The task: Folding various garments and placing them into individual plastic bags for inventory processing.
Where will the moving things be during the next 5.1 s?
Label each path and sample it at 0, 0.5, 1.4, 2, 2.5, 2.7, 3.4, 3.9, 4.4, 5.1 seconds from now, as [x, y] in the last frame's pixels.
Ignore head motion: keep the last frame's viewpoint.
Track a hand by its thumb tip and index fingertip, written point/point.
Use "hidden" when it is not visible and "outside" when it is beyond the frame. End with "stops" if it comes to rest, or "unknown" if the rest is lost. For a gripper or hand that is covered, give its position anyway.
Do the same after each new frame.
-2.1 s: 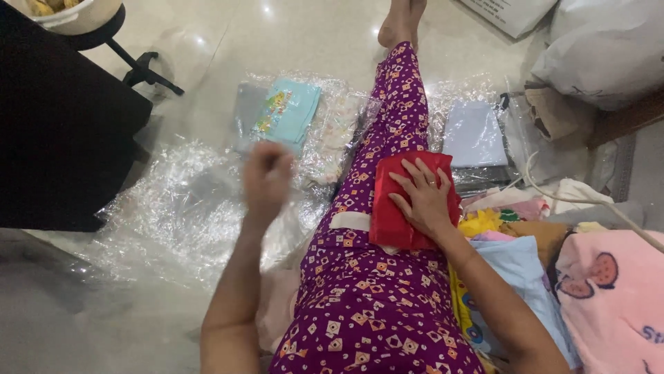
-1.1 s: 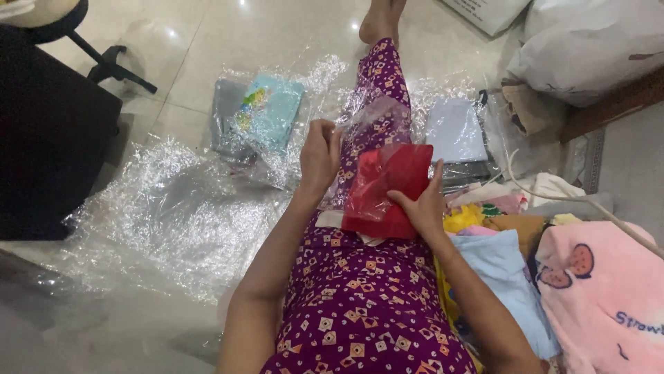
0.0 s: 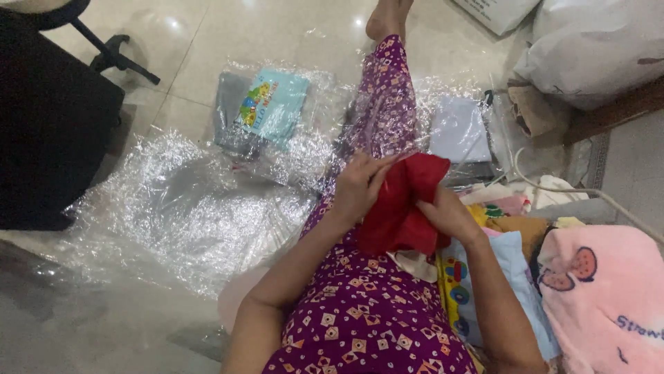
red garment with cream ribbon: [405, 203] [384, 166] [372, 126] [383, 103] [390, 149] [387, 176] [386, 177] [385, 176] [387, 178] [402, 152]
clear plastic bag: [382, 140] [383, 151] [385, 167] [379, 155] [390, 163] [387, 184] [385, 184] [384, 183] [386, 184] [403, 159]
left hand: [387, 168]/[392, 158] [430, 208]/[432, 201] [333, 191]/[335, 195] [306, 144]/[307, 148] [316, 214]/[312, 217] [312, 223]/[309, 211] [386, 190]/[380, 158] [383, 191]/[378, 162] [385, 191]/[379, 162] [380, 182]/[362, 146]
right hand: [419, 204]/[419, 188] [405, 182]/[404, 166] [439, 138]/[439, 128] [459, 99]/[456, 104] [466, 189]/[468, 197] [458, 215]/[466, 202] [384, 176]/[385, 154] [385, 177]/[384, 155] [385, 178]/[386, 156] [415, 162]/[427, 151]

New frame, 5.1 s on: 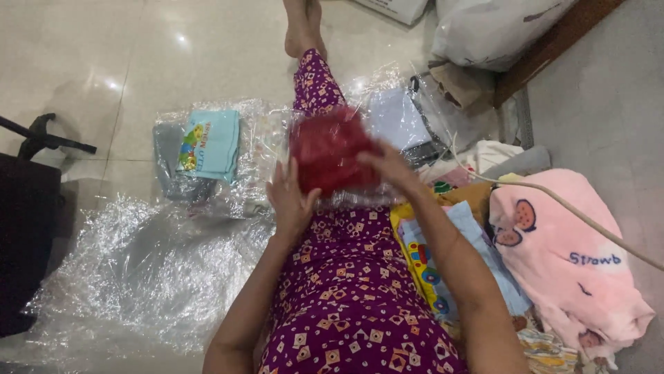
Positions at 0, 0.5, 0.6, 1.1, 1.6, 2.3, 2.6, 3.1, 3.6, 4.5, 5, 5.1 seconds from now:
red garment with cream ribbon: [332, 153] [459, 103] [457, 110] [452, 114] stops
clear plastic bag: [334, 159] [459, 109] [457, 115] [452, 119] stops
light blue shark-print shirt: [456, 260] [456, 260] [456, 260] [456, 260] [456, 260] [457, 259] [428, 234] [318, 175] [313, 197] [300, 208] [305, 200] [305, 202]
left hand: [322, 186]/[294, 157] [301, 185]/[280, 160] [303, 186]/[286, 163] [338, 206]/[340, 190] [442, 233]/[432, 197] [421, 234]/[420, 226] [391, 202]/[385, 200] [373, 216]/[367, 208] [323, 184]/[321, 185] [271, 212]/[270, 220] [266, 209]/[264, 209] [267, 208]/[264, 208]
right hand: [345, 159]/[357, 145] [475, 120]/[495, 110] [473, 121]/[511, 119] [407, 144]/[408, 132] [331, 300]/[314, 298] [431, 191]/[418, 172] [414, 192]/[404, 169] [392, 158]/[352, 163] [346, 188]/[357, 185] [341, 185]/[344, 152] [368, 168]/[354, 163] [361, 175]/[347, 164]

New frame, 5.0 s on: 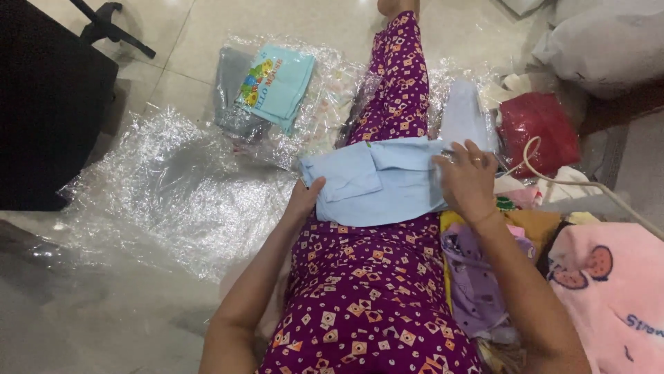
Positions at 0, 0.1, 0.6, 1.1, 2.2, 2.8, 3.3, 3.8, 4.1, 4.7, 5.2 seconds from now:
light blue shark-print shirt: [373, 182] [373, 183] [374, 181] [409, 172] stops
clear plastic bag: hidden hidden hidden hidden [144, 179] [330, 148] [347, 182] [377, 172] [384, 164] [384, 154] [376, 133]
left hand: [325, 177]/[319, 176] [326, 177]/[318, 176] [337, 165]/[322, 153] [324, 178]/[315, 165] [118, 193]/[119, 200] [382, 211]/[370, 201] [240, 200]/[212, 206] [129, 214]/[134, 210] [153, 202]/[126, 189] [360, 182]/[355, 155] [346, 128]/[357, 121]
right hand: [441, 168]/[429, 159] [433, 174]/[423, 158] [408, 174]/[403, 160] [409, 176]/[410, 151] [393, 193]/[392, 170] [370, 168]/[366, 157] [400, 162]/[386, 153] [458, 152]/[444, 138] [467, 151]/[455, 135] [442, 155]/[432, 133] [448, 162]/[436, 141]

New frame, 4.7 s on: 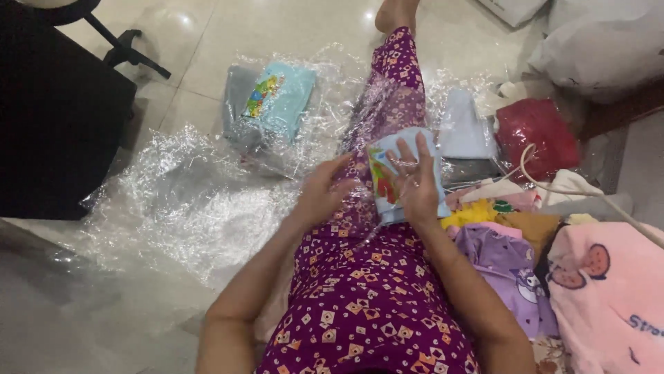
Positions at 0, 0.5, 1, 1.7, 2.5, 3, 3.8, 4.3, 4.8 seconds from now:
light blue shark-print shirt: [405, 175] [405, 175] [398, 179] [412, 193] [355, 122] [367, 121] [386, 140] [385, 181] [389, 177]
clear plastic bag: [379, 156] [371, 135] [350, 112] [361, 126] [366, 148] [385, 162] [391, 154] [385, 186] [389, 182]
left hand: [357, 183]/[351, 158] [341, 132]/[351, 125] [353, 134]/[359, 116] [400, 153]/[400, 146] [405, 207]/[391, 165] [330, 174]/[332, 183] [314, 195]/[321, 203] [369, 194]/[363, 162] [388, 198]/[379, 165]
right hand: [434, 154]/[425, 134] [442, 161]/[430, 141] [398, 181]/[421, 167] [413, 192]/[415, 176] [390, 200]/[384, 194] [430, 113]/[450, 97] [470, 171]/[470, 176] [391, 175]/[386, 151] [392, 172]/[398, 147]

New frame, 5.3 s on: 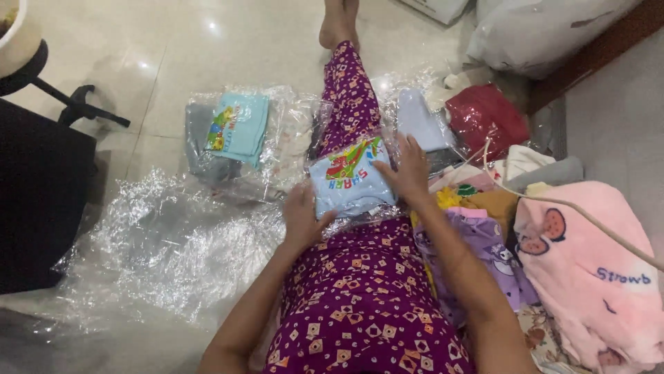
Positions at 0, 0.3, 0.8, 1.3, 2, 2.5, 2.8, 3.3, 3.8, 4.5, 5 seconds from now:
light blue shark-print shirt: [353, 181] [351, 176] [423, 79] [425, 106] stops
clear plastic bag: [353, 186] [352, 182] [423, 87] [423, 110] stops
pink strawberry fleece garment: [591, 268] [591, 268] [591, 268] [591, 268] [615, 260] [387, 223] [351, 196] [341, 193] [316, 193] [285, 175] [292, 185]
left hand: [337, 213]/[313, 184] [312, 214]/[298, 209] [313, 155]/[311, 147] [384, 199]/[385, 189] [556, 266]/[542, 224] [322, 221]/[313, 233] [315, 204]/[293, 183] [348, 234]/[336, 182] [333, 207]/[316, 179] [215, 188]/[223, 177] [222, 195]/[231, 187]
right hand: [370, 164]/[392, 132] [384, 172]/[392, 159] [442, 122]/[455, 122] [390, 163]/[404, 150] [371, 181]/[366, 171] [422, 144]/[442, 123] [408, 162]/[405, 153] [377, 201]/[377, 167] [326, 201]/[304, 167] [374, 171]/[385, 151] [346, 147]/[361, 109]

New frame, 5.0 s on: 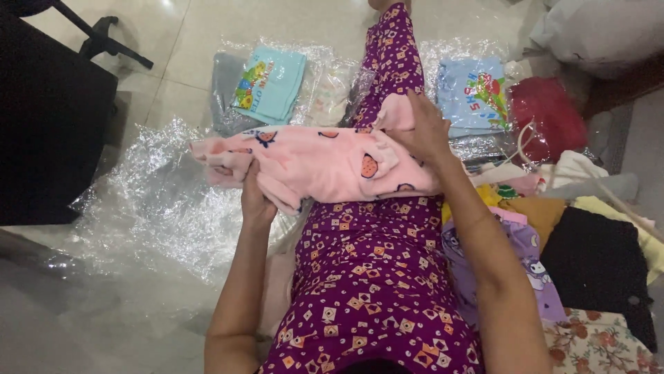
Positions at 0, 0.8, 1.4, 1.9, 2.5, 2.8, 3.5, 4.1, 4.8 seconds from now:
pink strawberry fleece garment: [327, 163] [332, 163] [393, 161] [384, 165] [386, 164] [386, 168] [390, 171] stops
clear plastic bag: hidden hidden hidden hidden [180, 206] [152, 196] [318, 125] [335, 112] [335, 80]
left hand: [253, 163]/[261, 156] [250, 159]/[256, 148] [426, 210]/[427, 170] [261, 224]/[232, 210] [206, 211]/[205, 211] [166, 182]/[164, 184] [335, 123]/[317, 94] [295, 108]/[299, 102] [322, 99]/[329, 83]
right hand: [388, 131]/[409, 91] [350, 186]/[346, 155] [373, 226]/[362, 207] [368, 160]/[368, 134] [367, 159]/[368, 133] [368, 160]/[368, 135] [382, 125]/[369, 110] [389, 130]/[367, 118] [392, 183]/[366, 161]

